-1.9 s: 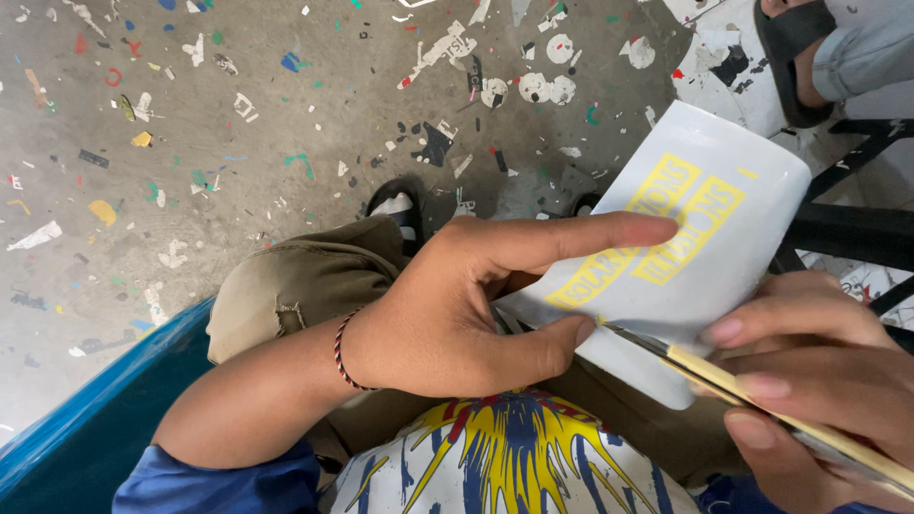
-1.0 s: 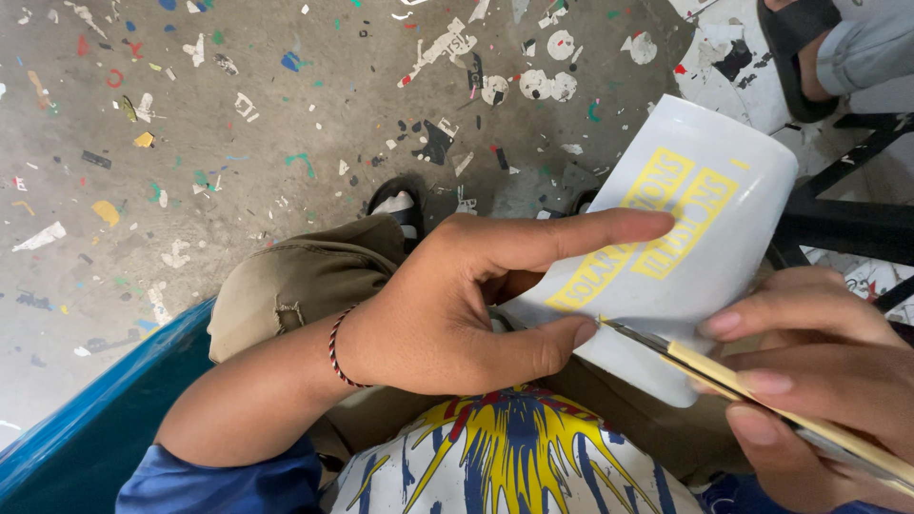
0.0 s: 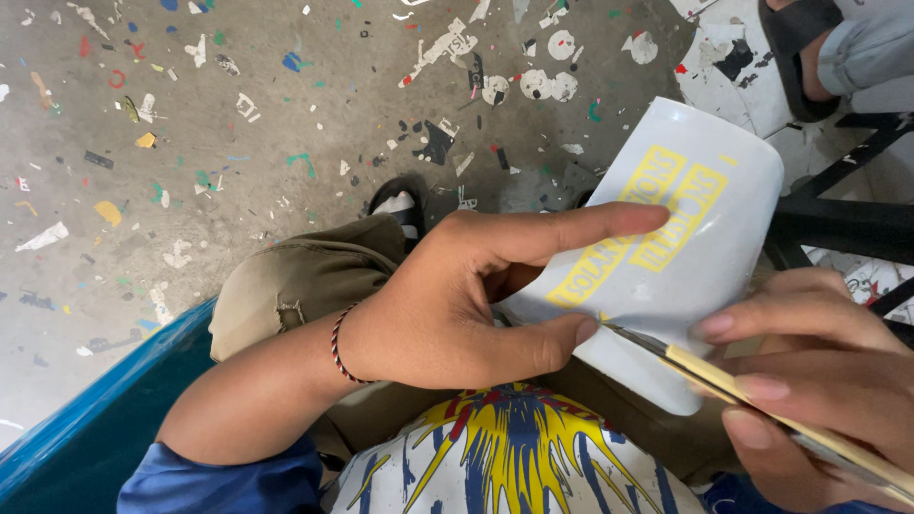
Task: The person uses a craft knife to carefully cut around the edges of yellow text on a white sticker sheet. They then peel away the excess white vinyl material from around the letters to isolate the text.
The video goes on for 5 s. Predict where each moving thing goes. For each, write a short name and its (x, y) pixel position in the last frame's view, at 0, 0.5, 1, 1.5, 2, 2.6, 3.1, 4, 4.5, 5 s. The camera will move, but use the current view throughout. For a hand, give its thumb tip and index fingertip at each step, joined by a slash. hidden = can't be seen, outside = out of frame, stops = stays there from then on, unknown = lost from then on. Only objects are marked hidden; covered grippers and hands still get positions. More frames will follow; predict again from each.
yellow craft knife: (764, 404) (762, 409) (760, 406) (759, 385) (757, 378) (757, 380) (753, 382) (748, 392) stops
left hand: (573, 332)/(649, 222) (578, 328)/(645, 227) (573, 327)/(651, 221) (565, 322)/(648, 218) (567, 321)/(650, 217) (556, 321)/(654, 225) (556, 323)/(648, 226) (556, 328)/(653, 230) (553, 330)/(656, 231) (554, 336)/(661, 228)
right hand: (734, 413)/(755, 378) (730, 410)/(754, 384) (726, 405)/(744, 375) (743, 389)/(764, 349) (743, 384)/(742, 340) (744, 382)/(746, 343) (743, 390)/(754, 352) (723, 399)/(741, 364) (728, 404)/(757, 367) (731, 403)/(752, 364)

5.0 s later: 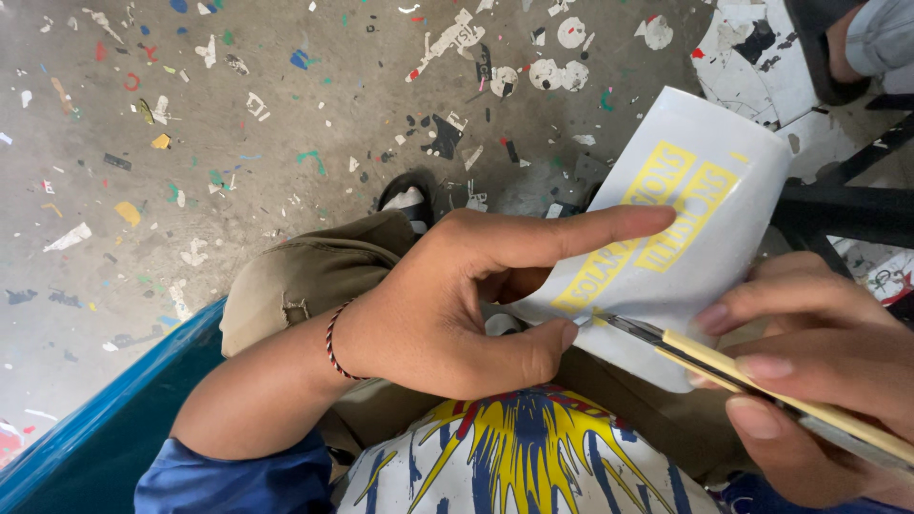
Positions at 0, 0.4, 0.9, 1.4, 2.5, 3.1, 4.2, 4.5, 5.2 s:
right hand: (737, 401)/(757, 360) (738, 402)/(756, 365) (736, 404)/(751, 367) (732, 399)/(746, 368) (727, 392)/(741, 358) (732, 396)/(750, 366) (726, 391)/(741, 360) (722, 387)/(736, 357) (720, 379)/(730, 349)

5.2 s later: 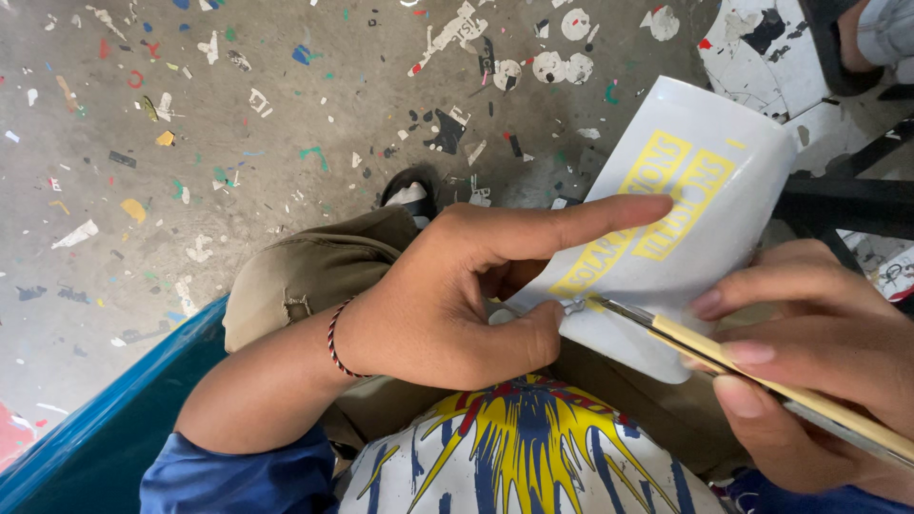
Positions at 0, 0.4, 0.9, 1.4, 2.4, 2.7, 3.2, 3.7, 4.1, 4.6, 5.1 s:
small white vinyl scrap: hidden hidden hidden hidden hidden hidden hidden hidden hidden (612, 335) (601, 279)
left hand: (536, 322)/(650, 214) (526, 317)/(654, 214) (534, 321)/(653, 211) (535, 321)/(656, 208) (511, 324)/(638, 218) (512, 329)/(647, 211) (513, 328)/(646, 210) (512, 328)/(636, 214) (512, 327)/(633, 214) (578, 341)/(644, 235) (578, 299)/(628, 232)
right hand: (728, 375)/(739, 345) (728, 376)/(739, 345) (734, 379)/(748, 350) (740, 383)/(762, 339) (740, 372)/(744, 328) (737, 371)/(740, 328) (736, 377)/(754, 344) (728, 375)/(740, 353) (732, 374)/(754, 353) (735, 369)/(760, 344) (737, 374)/(766, 343)

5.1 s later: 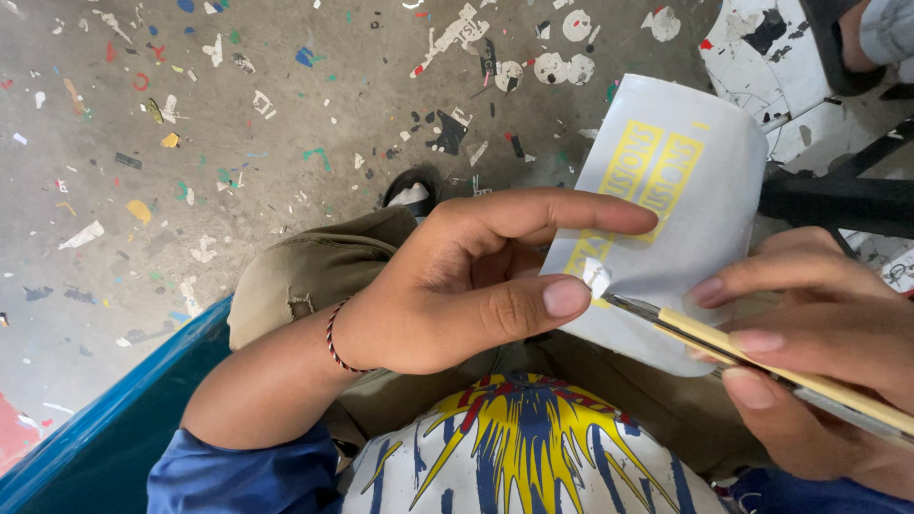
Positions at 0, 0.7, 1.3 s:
small white vinyl scrap: (597, 277) (601, 281) (622, 300)
left hand: (574, 297)/(624, 231) (577, 302)/(626, 230) (597, 314)/(634, 228)

